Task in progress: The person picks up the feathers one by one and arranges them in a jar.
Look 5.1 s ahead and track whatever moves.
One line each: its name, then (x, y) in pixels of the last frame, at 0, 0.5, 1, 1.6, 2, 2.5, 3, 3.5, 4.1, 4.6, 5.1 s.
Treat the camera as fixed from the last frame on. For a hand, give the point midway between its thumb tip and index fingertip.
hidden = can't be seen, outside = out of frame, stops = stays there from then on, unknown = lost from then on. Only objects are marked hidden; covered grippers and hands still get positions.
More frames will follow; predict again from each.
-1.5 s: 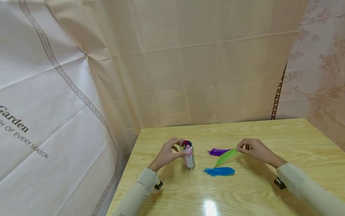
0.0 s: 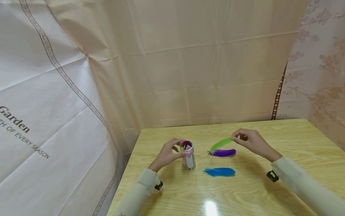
green feather: (220, 144) (217, 141) (214, 137) (210, 134) (207, 132) (203, 130) (198, 131) (194, 133) (189, 138) (186, 145) (184, 147)
right hand: (233, 139) (231, 136) (228, 132) (225, 129) (222, 127) (217, 125) (211, 126) (207, 128) (199, 133) (192, 139) (186, 144)

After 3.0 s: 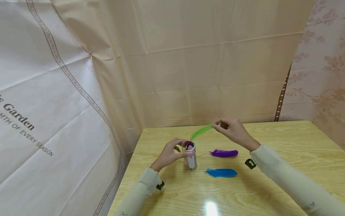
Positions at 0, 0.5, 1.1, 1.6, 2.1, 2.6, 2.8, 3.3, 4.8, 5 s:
green feather: (200, 131) (196, 133) (191, 138) (188, 145) (186, 147) stops
right hand: (214, 127) (210, 128) (202, 133) (195, 139) (189, 144) (186, 147) (186, 147) (193, 142) (225, 148) (229, 149)

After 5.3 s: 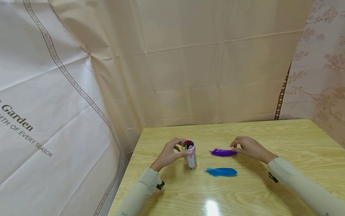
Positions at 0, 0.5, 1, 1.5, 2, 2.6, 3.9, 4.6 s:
purple feather: (224, 153) (224, 153) (223, 153) (222, 153) (224, 153) (226, 151) (222, 144) (216, 140)
right hand: (232, 149) (233, 151) (233, 151) (232, 152) (234, 154) (235, 148) (232, 140) (228, 136)

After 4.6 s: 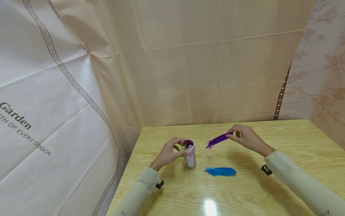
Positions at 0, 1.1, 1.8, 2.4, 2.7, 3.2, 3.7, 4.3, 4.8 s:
purple feather: (218, 140) (211, 134) (205, 131) (198, 133) (196, 133) (191, 136) (188, 141) (187, 144) (186, 146)
right hand: (227, 135) (222, 131) (215, 129) (207, 130) (205, 130) (201, 132) (195, 138) (187, 144) (185, 146)

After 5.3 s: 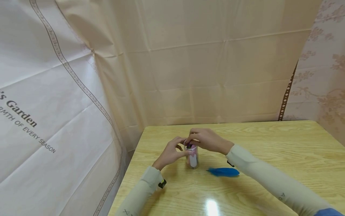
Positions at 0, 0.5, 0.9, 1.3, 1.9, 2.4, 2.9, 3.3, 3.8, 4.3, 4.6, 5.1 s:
blue feather: (224, 172) (224, 172) (224, 172) (224, 172) (224, 172) (224, 172) (224, 172) (223, 173) (222, 174) (222, 174) (222, 171) (222, 159)
right hand: (189, 144) (189, 144) (194, 142) (203, 144) (216, 151) (226, 161) (230, 168) (231, 173) (233, 174) (233, 168) (233, 164) (234, 156)

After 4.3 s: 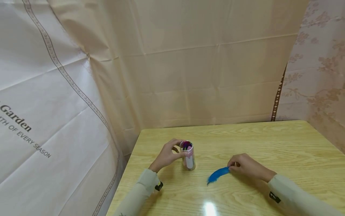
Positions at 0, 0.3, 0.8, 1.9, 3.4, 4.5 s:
blue feather: (218, 173) (217, 171) (217, 159) (213, 148) (201, 137) (192, 136)
right hand: (228, 168) (228, 163) (229, 156) (227, 144) (215, 133) (205, 130)

